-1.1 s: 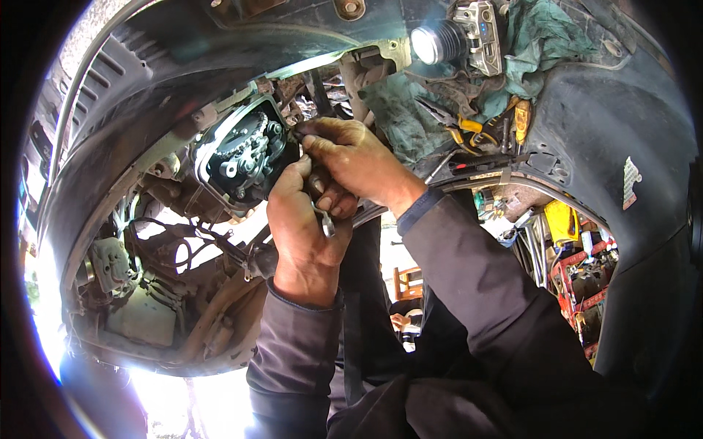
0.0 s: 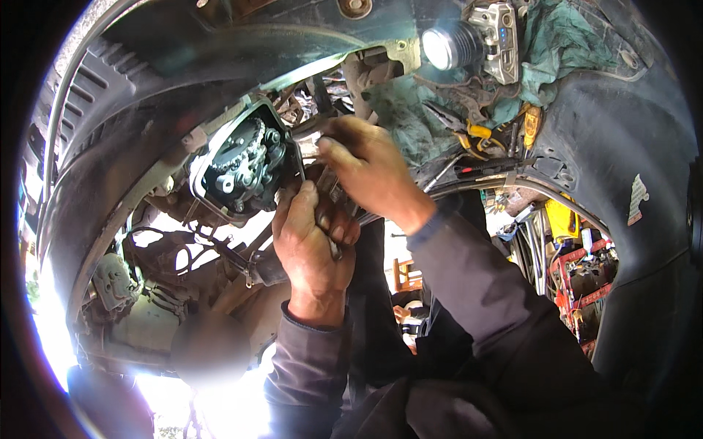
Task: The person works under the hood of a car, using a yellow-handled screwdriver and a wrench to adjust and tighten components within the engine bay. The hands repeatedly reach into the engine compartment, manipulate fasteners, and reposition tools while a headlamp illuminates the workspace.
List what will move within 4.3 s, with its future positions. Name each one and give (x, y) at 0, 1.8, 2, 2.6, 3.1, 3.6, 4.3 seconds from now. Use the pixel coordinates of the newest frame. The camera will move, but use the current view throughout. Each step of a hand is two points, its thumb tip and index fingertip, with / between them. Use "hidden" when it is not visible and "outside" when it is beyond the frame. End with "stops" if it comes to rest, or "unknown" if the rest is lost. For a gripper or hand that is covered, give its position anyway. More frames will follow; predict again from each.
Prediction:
silver offset ring wrench: (308, 192) (325, 225) (325, 224) (326, 226) (325, 227) (326, 229) (317, 245)
yellow-handled needle-nose pliers: (466, 132) (340, 173) (340, 172) (338, 165) (310, 171) (341, 171) (471, 144)
left hand: (308, 185)/(316, 187) (332, 231)/(336, 239) (332, 231)/(338, 233) (329, 232)/(340, 224) (329, 233)/(338, 218) (330, 236)/(340, 221) (323, 254)/(330, 241)
right hand: (325, 152)/(327, 135) (356, 194)/(361, 177) (355, 193)/(362, 179) (354, 186)/(361, 181) (326, 164)/(340, 198) (367, 198)/(374, 189) (295, 136)/(299, 139)

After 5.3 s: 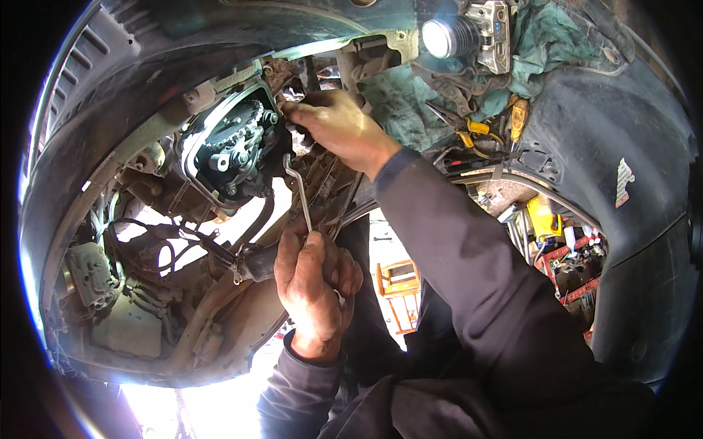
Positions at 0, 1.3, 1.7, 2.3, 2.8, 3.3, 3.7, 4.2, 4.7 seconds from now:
silver offset ring wrench: (309, 225) (314, 178) (302, 168) (295, 164) (295, 162) (294, 161) (293, 161) (263, 172) (368, 195)
yellow-handled needle-nose pliers: (466, 130) (467, 130) (426, 165) (342, 129) (332, 113) (320, 105) (323, 111) (331, 132) (458, 138)
left hand: (313, 236)/(320, 222) (313, 179)/(324, 182) (297, 166)/(305, 175) (288, 165)/(298, 169) (287, 166)/(301, 161) (289, 169)/(302, 156) (289, 169)/(303, 156) (257, 120)/(254, 137) (384, 202)/(386, 193)
right hand: (301, 115)/(297, 116) (464, 151)/(476, 128) (424, 184)/(428, 165) (349, 164)/(352, 171) (315, 116)/(331, 143) (310, 96)/(322, 124) (333, 132)/(353, 154) (355, 161)/(360, 164) (452, 173)/(460, 136)

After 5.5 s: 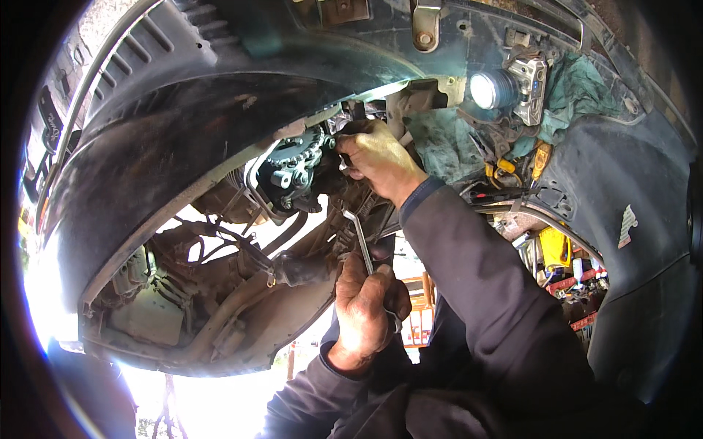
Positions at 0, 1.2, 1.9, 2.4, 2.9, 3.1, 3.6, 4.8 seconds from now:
silver offset ring wrench: (369, 267) (358, 280) (359, 193) (354, 195) (352, 199) (349, 198) (344, 189) (346, 190)
yellow-handled needle-nose pliers: (494, 166) (494, 166) (494, 166) (494, 166) (492, 166) (496, 173) (509, 187) (379, 185)
left hand: (384, 272)/(386, 255) (367, 280)/(369, 250) (366, 193)/(374, 206) (356, 198)/(366, 207) (354, 198)/(363, 203) (351, 197)/(360, 205) (341, 189)/(344, 194) (343, 194)/(357, 194)
right hand: (337, 155)/(339, 161) (290, 224)/(293, 217) (397, 171)/(397, 153) (356, 171)/(354, 146) (488, 183)/(502, 156) (495, 189)/(507, 159) (505, 194)/(520, 172) (388, 205)/(388, 195)

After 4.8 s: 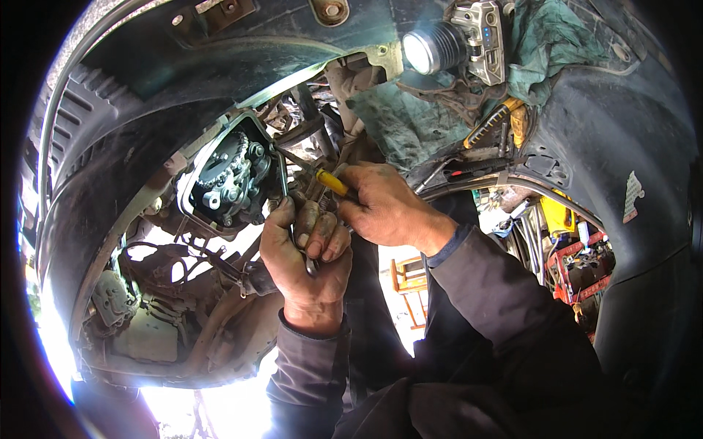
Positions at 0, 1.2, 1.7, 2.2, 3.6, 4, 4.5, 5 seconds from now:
silver offset ring wrench: (286, 195) (283, 189) (339, 192) (316, 263) (275, 298) (299, 266) (300, 192) (291, 196)
yellow-handled needle-nose pliers: (330, 181) (321, 168) (450, 164) (472, 134) (472, 134) (472, 134) (475, 135) (395, 188)
left hand: (285, 199)/(296, 199) (276, 181)/(275, 208) (353, 195)/(350, 224) (331, 265)/(331, 262) (292, 302)/(285, 286) (301, 274)/(319, 277) (302, 195)/(321, 197) (287, 202)/(298, 208)
right hand: (344, 200)/(345, 188) (338, 193)/(343, 185) (447, 191)/(457, 162) (276, 145)/(281, 148) (232, 236)/(238, 229) (345, 175)/(342, 164) (468, 143)/(481, 125) (393, 218)/(398, 201)

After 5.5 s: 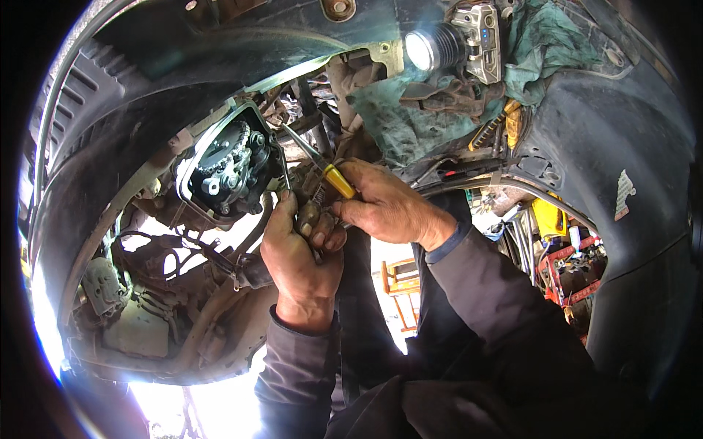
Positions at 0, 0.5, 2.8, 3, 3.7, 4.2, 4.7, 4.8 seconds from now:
silver offset ring wrench: (289, 188) (290, 188) (349, 275) (347, 277) (347, 282) (339, 287) (310, 202) (306, 184)
yellow-handled needle-nose pliers: (334, 178) (323, 172) (474, 136) stops
left hand: (289, 193)/(298, 204) (289, 194)/(299, 206) (360, 278)/(360, 283) (356, 279)/(357, 285) (361, 287)/(358, 295) (351, 289)/(351, 293) (316, 207)/(326, 223) (313, 189)/(323, 206)
right hand: (335, 208)/(330, 190) (329, 199)/(337, 197) (289, 124)/(293, 128) (299, 136)/(298, 129) (264, 195)/(258, 183) (243, 210)/(235, 208) (301, 161)/(303, 149) (300, 149)/(301, 134)

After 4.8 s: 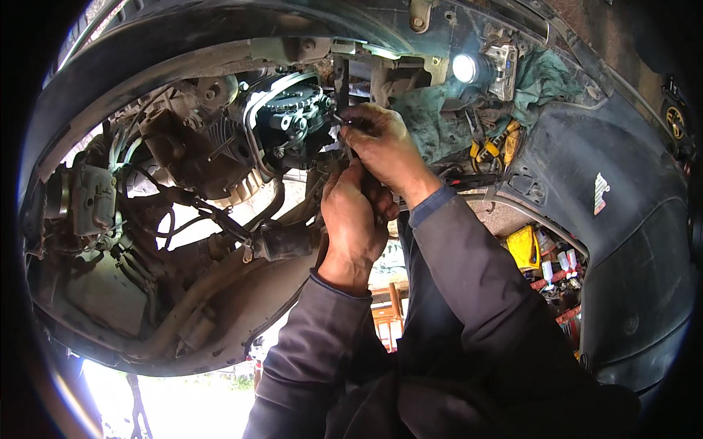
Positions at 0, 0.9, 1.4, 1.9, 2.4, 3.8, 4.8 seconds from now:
silver offset ring wrench: (350, 157) (341, 149) (339, 142) (354, 190) (362, 253) (353, 266) (358, 264)
left hand: (354, 164)/(364, 178) (335, 149)/(331, 171) (331, 148)/(319, 176) (370, 198)/(363, 215) (378, 264)/(373, 260) (364, 281)/(359, 276) (368, 274)/(366, 269)
right hand: (346, 129)/(345, 119) (328, 127)/(335, 125) (322, 131)/(329, 131) (337, 118)/(333, 119) (343, 108)/(340, 108) (285, 166)/(285, 158) (280, 171)/(282, 158)

